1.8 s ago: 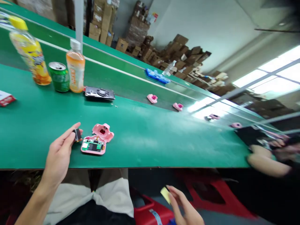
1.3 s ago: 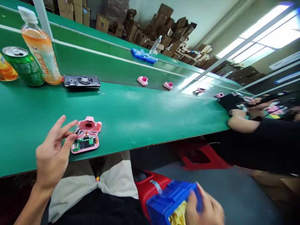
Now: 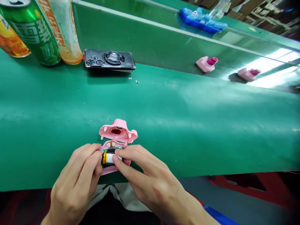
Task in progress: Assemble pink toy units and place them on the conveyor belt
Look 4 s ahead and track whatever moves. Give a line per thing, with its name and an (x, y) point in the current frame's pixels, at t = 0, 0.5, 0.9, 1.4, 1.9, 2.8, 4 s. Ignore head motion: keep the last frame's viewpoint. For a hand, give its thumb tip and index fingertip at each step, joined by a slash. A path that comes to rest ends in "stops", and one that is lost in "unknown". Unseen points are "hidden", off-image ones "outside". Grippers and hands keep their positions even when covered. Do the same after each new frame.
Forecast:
pink toy camera: (116, 145) (116, 146) (115, 147) (110, 161) (81, 189) (100, 136) (159, 63)
small silver battery: (111, 158) (113, 153) (112, 149) (108, 148) hidden hidden hidden
left hand: (99, 160)/(105, 154) (104, 172)/(113, 158) (106, 171)/(109, 159) (99, 178)/(94, 166) (31, 190)/(70, 126) (73, 154)/(77, 118) (111, 149)/(103, 118)
right hand: (122, 165)/(112, 161) (125, 175)/(110, 161) (141, 155)/(130, 151) (103, 143)/(116, 142) unknown

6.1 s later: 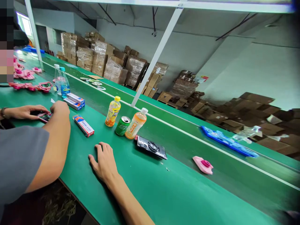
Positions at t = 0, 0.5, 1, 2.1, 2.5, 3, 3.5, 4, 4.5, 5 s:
pink toy camera: (45, 117) (45, 117) (45, 117) (157, 219) (144, 215) outside stops
small silver battery: hidden hidden (70, 149) (130, 206) (125, 187) (128, 191) (127, 190) (124, 182) (131, 196) (138, 211)
yellow backing paper: hidden hidden hidden (131, 205) (126, 185) (129, 190) (127, 189) (122, 191) hidden hidden
right hand: (89, 155)/(95, 144) (91, 154)/(95, 145) (93, 134)/(92, 136) (141, 211)/(133, 201) (133, 202)/(124, 198) (136, 186)/(131, 187) (133, 182)/(131, 189) (127, 197)/(123, 198) unknown

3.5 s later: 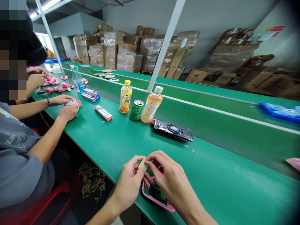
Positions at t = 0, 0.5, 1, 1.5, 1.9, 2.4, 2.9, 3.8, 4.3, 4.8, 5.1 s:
pink toy camera: (157, 195) (157, 195) (157, 195) (157, 195) (168, 184) (167, 177) (165, 179) (163, 180) (166, 183) (163, 192) (168, 180)
small silver battery: (142, 165) (139, 158) (146, 170) (154, 183) (152, 184) (153, 186) (161, 196) (154, 193) (159, 195) (154, 191) hidden
left hand: (148, 162)/(150, 161) (145, 162)/(146, 155) unknown
right hand: (148, 158)/(146, 164) (143, 171)/(139, 172) unknown

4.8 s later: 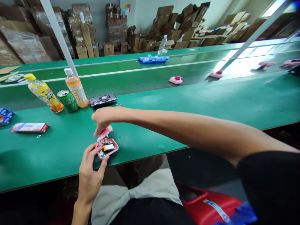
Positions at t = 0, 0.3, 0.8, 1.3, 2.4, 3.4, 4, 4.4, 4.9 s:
pink toy camera: (107, 144) (97, 136) (104, 122) (109, 118) (118, 129) (132, 87) (139, 87) stops
pink toy camera: hidden hidden hidden hidden hidden (39, 146) (110, 140) stops
yellow backing paper: hidden hidden hidden hidden hidden (18, 154) (18, 154) (99, 138) (98, 141)
left hand: (105, 155)/(101, 145) (80, 138)/(83, 126) (90, 125)/(101, 121) (100, 118)/(100, 115) (103, 128)/(103, 124) (53, 146)/(43, 140) (96, 143)/(89, 136) (99, 144)/(96, 136) (98, 138)/(99, 138)
right hand: (92, 136)/(100, 132) (97, 134)/(90, 134) (99, 133)/(107, 132) (109, 126)/(107, 124) (123, 130)/(118, 123) (128, 85)/(138, 82) (122, 126)/(118, 122) (89, 136)/(89, 138) (94, 135)/(97, 139)

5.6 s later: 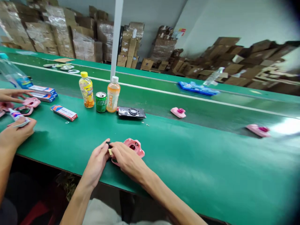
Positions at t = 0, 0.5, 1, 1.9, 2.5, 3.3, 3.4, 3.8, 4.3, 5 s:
pink toy camera: (130, 151) (130, 151) (130, 151) (130, 157) (130, 157) (131, 158) (131, 163) (129, 161) (126, 147) (132, 141)
small silver battery: (109, 146) (111, 147) (123, 156) (128, 167) (126, 168) (128, 166) (129, 170) (126, 166) hidden hidden
yellow backing paper: (111, 152) outside hidden hidden hidden hidden hidden hidden hidden hidden
left hand: (108, 143)/(112, 140) (116, 148)/(113, 143) (123, 163)/(127, 152) (123, 169)/(127, 157) (118, 164)/(123, 160) (122, 174)/(128, 165) (122, 173)/(127, 164) (123, 171)/(125, 160) (112, 143)/(119, 132) (121, 140)/(123, 133)
right hand: (112, 153)/(110, 157) outside outside/(249, 224) (135, 169)/(130, 168) (133, 166)/(127, 169) (143, 165)/(140, 168) (138, 143)/(141, 155) (121, 149)/(132, 148) (129, 146)/(120, 143) (137, 146)/(133, 143)

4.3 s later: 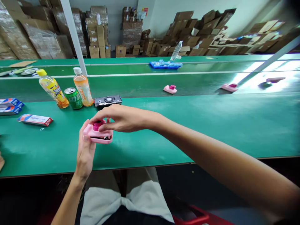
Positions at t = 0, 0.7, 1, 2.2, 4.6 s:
pink toy camera: (99, 132) (106, 125) (110, 125) (137, 92) (151, 89)
left hand: (85, 132)/(92, 121) (95, 127)/(98, 121) (102, 124)/(103, 121) (86, 147)/(74, 135) unknown
right hand: (98, 129)/(89, 129) (109, 128)/(107, 127) (115, 125)/(113, 126) (136, 92)/(141, 95) (146, 91)/(151, 89)

